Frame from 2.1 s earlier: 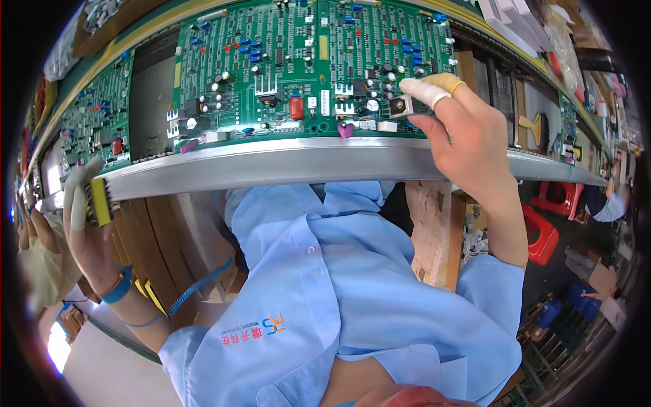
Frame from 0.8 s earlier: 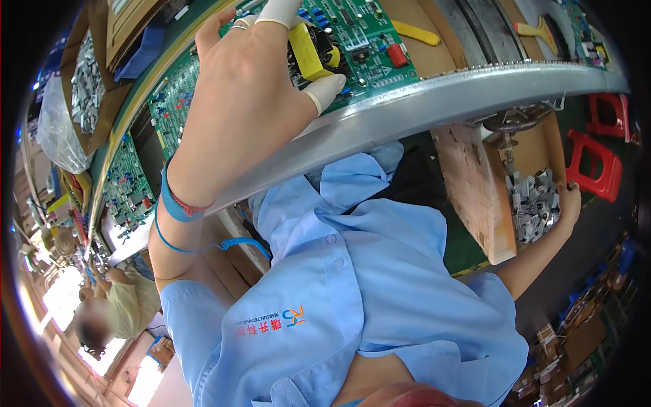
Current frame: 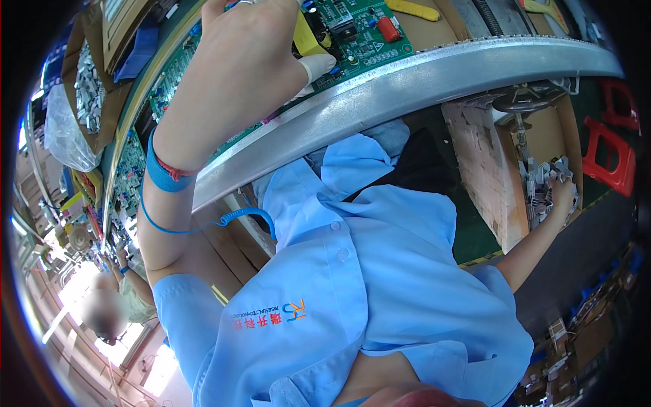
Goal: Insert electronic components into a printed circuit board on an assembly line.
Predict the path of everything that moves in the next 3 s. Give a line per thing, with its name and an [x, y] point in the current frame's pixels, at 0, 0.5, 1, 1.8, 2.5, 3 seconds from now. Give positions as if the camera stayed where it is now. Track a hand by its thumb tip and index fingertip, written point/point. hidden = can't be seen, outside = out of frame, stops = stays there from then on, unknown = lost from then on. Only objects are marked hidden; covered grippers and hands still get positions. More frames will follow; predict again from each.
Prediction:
yellow transformer: [311, 33] [299, 43] [285, 58] stops
large aluminium heat sink with transistor: hidden hidden hidden hidden [451, 3] [172, 146]
left hand: [319, 58]/outside [303, 63]/[287, 27] [160, 264]/[155, 263] [193, 278]/[195, 282] [190, 284]/[188, 279] [166, 287]/[163, 281]
right hand: [553, 180]/[565, 179] [555, 164]/[563, 156] [450, 72]/[452, 63] [551, 157]/[553, 158] [479, 28]/outside [182, 144]/[152, 131]

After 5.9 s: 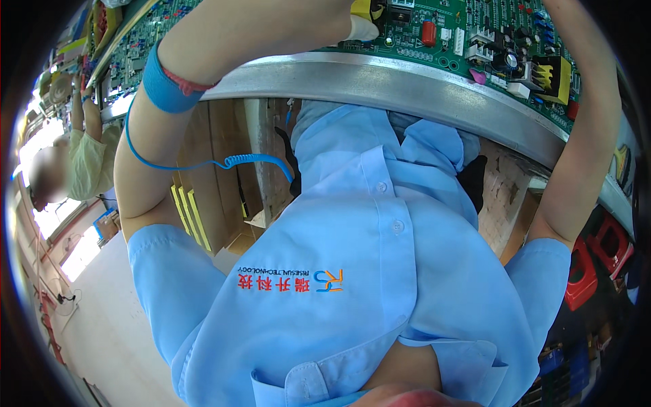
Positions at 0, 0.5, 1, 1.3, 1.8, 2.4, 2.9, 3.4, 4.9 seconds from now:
yellow transformer: [366, 9] [369, 7] [370, 4] [369, 8] [365, 9] [351, 12] [336, 9] [330, 18] hidden
green circuit board: [412, 28] [412, 28] [412, 28] [412, 28] [412, 28] [412, 28] [412, 28] [342, 15] hidden
green circuit board: [168, 55] [168, 55] [168, 55] [168, 55] [168, 55] [168, 55] [168, 55] [168, 55] [198, 23]
green circuit board: [127, 76] [127, 76] [127, 76] [127, 76] [127, 76] [127, 76] [127, 76] [127, 76] [112, 78]
left hand: [354, 15]/outside [349, 19]/outside [369, 35]/outside [253, 10]/outside [289, 32]/[253, 8] [292, 40]/[249, 3] [295, 43]/[253, 1] [293, 41]/[251, 0] [140, 29]/[141, 22]

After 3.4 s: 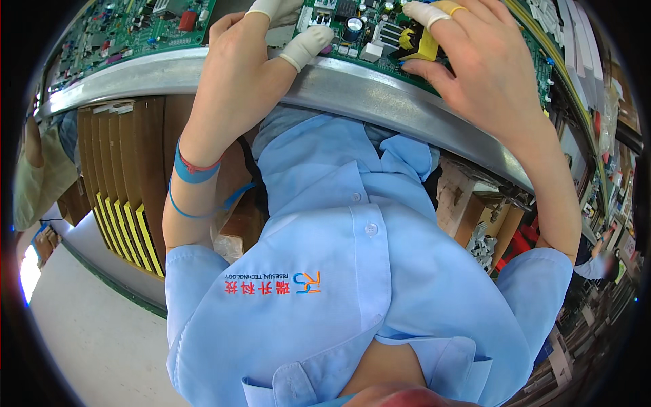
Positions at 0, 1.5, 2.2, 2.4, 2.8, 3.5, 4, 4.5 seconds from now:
yellow transformer: [419, 43] [596, 184] [596, 184] [596, 184] [596, 184] [596, 184] [596, 184] hidden
green circuit board: [378, 28] [593, 150] [593, 150] [593, 150] [593, 150] [593, 150] [593, 150] hidden
green circuit board: [163, 24] outside outside outside [422, 22] [434, 32] stops
green circuit board: [90, 43] [71, 45] [137, 8] outside outside outside stops
long white connector: hidden hidden hidden hidden hidden [535, 19] outside outside
right hand: [418, 69]/[422, 17] [533, 153]/[527, 136] [539, 38]/[542, 26] [527, 17]/[530, 11] [528, 13]/[530, 10] [530, 18]/[533, 14] [537, 21]/[541, 18] outside

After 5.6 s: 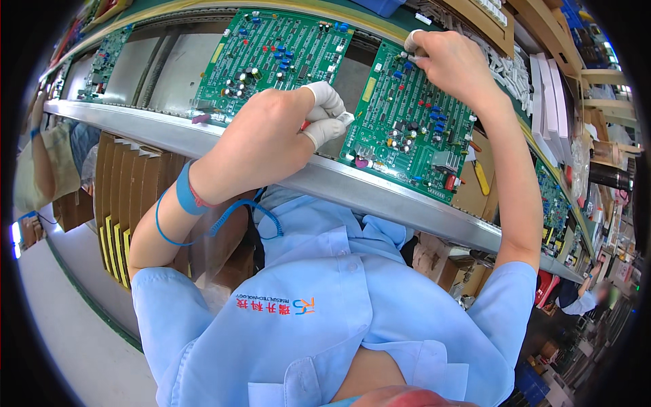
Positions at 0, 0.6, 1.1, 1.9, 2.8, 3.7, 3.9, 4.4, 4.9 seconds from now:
long white connector: [412, 58] [419, 62] [435, 67] stops
small white connector: [347, 118] [352, 131] [357, 134] [366, 139] stops
long white connector: hidden hidden hidden [468, 81] [283, 1] [274, 16] stops
small white connector: hidden hidden hidden [442, 31] [200, 60] [211, 92] [216, 89] hidden hidden
left hand: [338, 127]/[333, 121] [343, 131]/[332, 128] [344, 124]/[325, 124] [420, 28]/[420, 24] [195, 66]/[185, 70] [200, 94]/[191, 94] [198, 93]/[193, 92] [191, 83]/[179, 85] outside
right hand: [423, 55]/[417, 49] [426, 58]/[425, 57] [461, 59]/[456, 50] [469, 84]/[466, 69] outside [366, 25]/[361, 10] [423, 50]/[419, 35] [488, 96]/[487, 83] [529, 111]/[530, 100]

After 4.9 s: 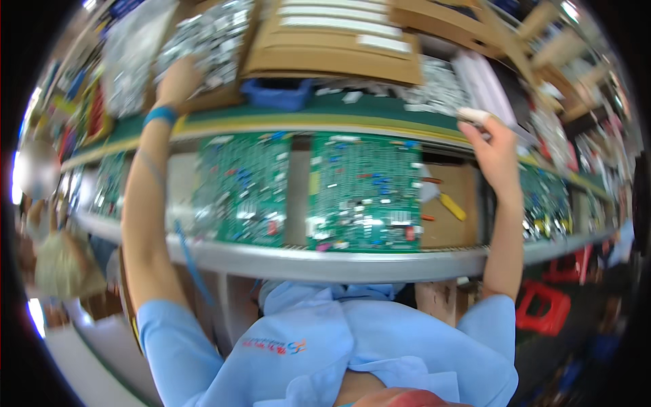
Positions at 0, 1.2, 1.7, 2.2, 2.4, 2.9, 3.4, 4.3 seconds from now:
black block component: hidden hidden [545, 117] [356, 208] [345, 211] [346, 215] stops
small aluminium heat sink: hidden hidden hidden hidden hidden [272, 157] [295, 167] hidden
left hand: [200, 68]/[200, 60] [194, 66]/[193, 54] [242, 78]/[239, 68] [280, 126]/[280, 106] [279, 147]/[280, 127] [280, 162]/[280, 142] [294, 168]/[300, 151] [319, 220]/[330, 207]
right hand: [464, 127]/[464, 115] [530, 125]/[528, 112] [546, 122]/[548, 115] [377, 214]/[372, 195] [358, 218]/[352, 202] [358, 222]/[356, 204] [358, 220]/[361, 210] [383, 198]/[376, 176]

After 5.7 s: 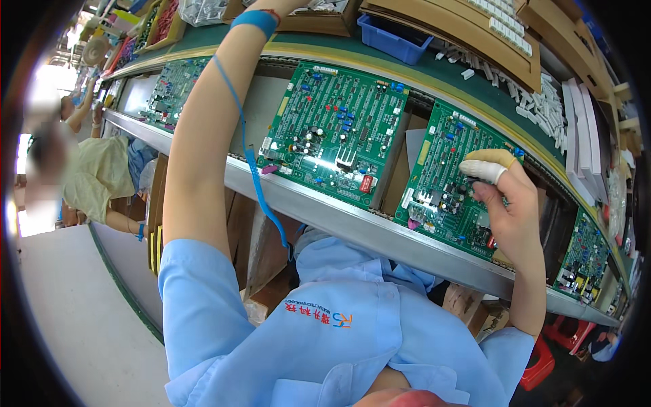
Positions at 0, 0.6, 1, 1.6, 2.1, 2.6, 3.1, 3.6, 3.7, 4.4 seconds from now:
black block component: [475, 186] [338, 145] [293, 136] [296, 141] stops
small aluminium heat sink: hidden hidden hidden [265, 91] [287, 138] [290, 141] [289, 142] [286, 145] [286, 146] [281, 150]
left hand: outside outside [248, 35]/[250, 24] [253, 97]/[258, 86] [271, 136]/[279, 129] [278, 141]/[281, 132] [276, 142]/[281, 132] [275, 141]/[285, 131] [267, 127]/[282, 116] outside
right hand: [478, 191]/[470, 170] [349, 151]/[339, 137] [301, 135]/[289, 120] [315, 130]/[299, 108] [445, 160]/[441, 128] [461, 161]/[458, 131] [462, 163]/[459, 132] [481, 150]/[480, 120] [514, 119]/[513, 91] [531, 10]/[540, 9]

